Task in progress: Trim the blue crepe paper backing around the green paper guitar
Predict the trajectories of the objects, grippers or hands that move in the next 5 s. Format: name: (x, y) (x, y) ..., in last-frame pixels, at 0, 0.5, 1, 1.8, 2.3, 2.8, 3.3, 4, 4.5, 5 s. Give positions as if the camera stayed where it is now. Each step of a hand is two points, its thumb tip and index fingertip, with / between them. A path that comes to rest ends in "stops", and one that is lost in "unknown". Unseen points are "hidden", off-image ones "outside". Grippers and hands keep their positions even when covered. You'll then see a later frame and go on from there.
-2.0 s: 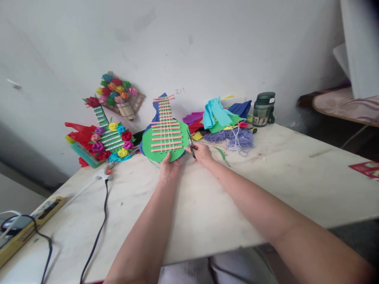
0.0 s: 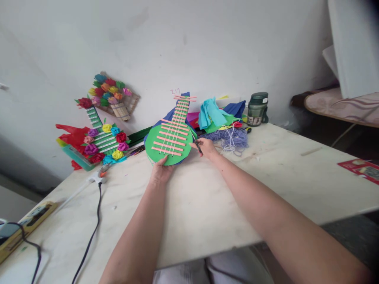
left hand: (168, 156)/(164, 148) (165, 158)/(161, 149) (163, 159)/(161, 149) (160, 159)/(160, 150) (158, 158)/(160, 151) (160, 157)/(160, 148) (163, 158)/(164, 149) (164, 155)/(164, 148) (165, 152)/(164, 145) (168, 152)/(175, 149)

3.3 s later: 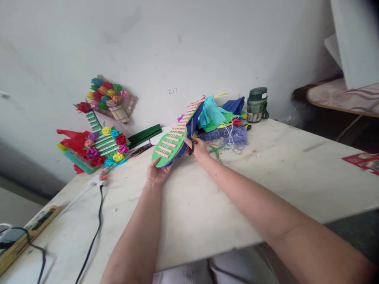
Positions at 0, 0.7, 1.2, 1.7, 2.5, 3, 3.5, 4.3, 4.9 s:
green paper guitar with blue backing: (175, 139) (172, 138) (167, 136) (167, 136) (168, 136) (157, 137) stops
black-handled scissors: (192, 141) (191, 144) (189, 146) (192, 144) (192, 145) (180, 153) stops
left hand: (161, 159)/(163, 150) (163, 156)/(163, 148) (164, 153)/(162, 146) (166, 153)/(173, 149) (166, 154)/(164, 147) (162, 153)/(160, 146) (164, 152)/(170, 147) stops
right hand: (183, 136)/(189, 143) (180, 141)/(187, 144) (179, 146)/(185, 145) (184, 147)/(188, 141) (185, 147)/(188, 144) (173, 156)/(177, 158) stops

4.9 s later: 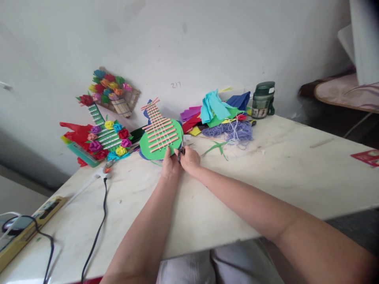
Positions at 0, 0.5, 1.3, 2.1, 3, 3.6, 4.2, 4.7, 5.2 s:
green paper guitar with blue backing: (160, 133) (159, 132) (160, 132) (162, 131) (164, 131) (167, 132) stops
black-handled scissors: (181, 148) (182, 147) (184, 146) (186, 144) (190, 143) (191, 141) (192, 140) stops
right hand: (175, 149)/(181, 152) (176, 149)/(182, 152) (177, 147)/(183, 151) (180, 145)/(185, 149) (183, 144)/(188, 149) (184, 142)/(189, 147) (186, 142)/(190, 146) stops

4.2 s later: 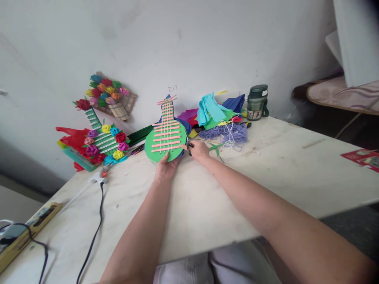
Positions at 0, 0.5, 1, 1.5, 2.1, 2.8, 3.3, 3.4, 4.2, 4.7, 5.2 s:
right hand: (182, 145)/(187, 148) (183, 144)/(189, 148) (184, 144)/(189, 148) (186, 143)/(190, 147) (184, 144)/(190, 146) (185, 143)/(191, 147) (186, 143)/(192, 146) (186, 143)/(192, 146) (187, 142)/(194, 145) stops

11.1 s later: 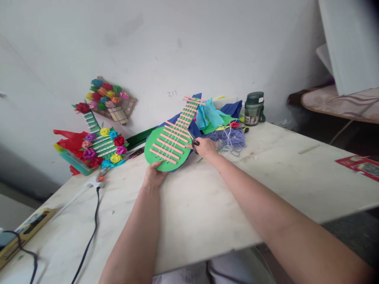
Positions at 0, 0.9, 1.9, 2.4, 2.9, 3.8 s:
green paper guitar with blue backing: (174, 140) (170, 141) (168, 139) (169, 140) (169, 140) (153, 140)
black-handled scissors: (194, 141) (197, 141) (192, 144) (192, 144) (192, 144) (190, 158)
left hand: (163, 162)/(161, 152) (158, 162)/(156, 153) (157, 162)/(154, 152) (158, 162)/(156, 152) (158, 162)/(156, 153) (148, 162)/(142, 155)
right hand: (188, 144)/(194, 146) (189, 143)/(196, 149) (185, 149)/(189, 151) (186, 149)/(193, 150) (185, 147)/(190, 152) (191, 164)/(192, 161)

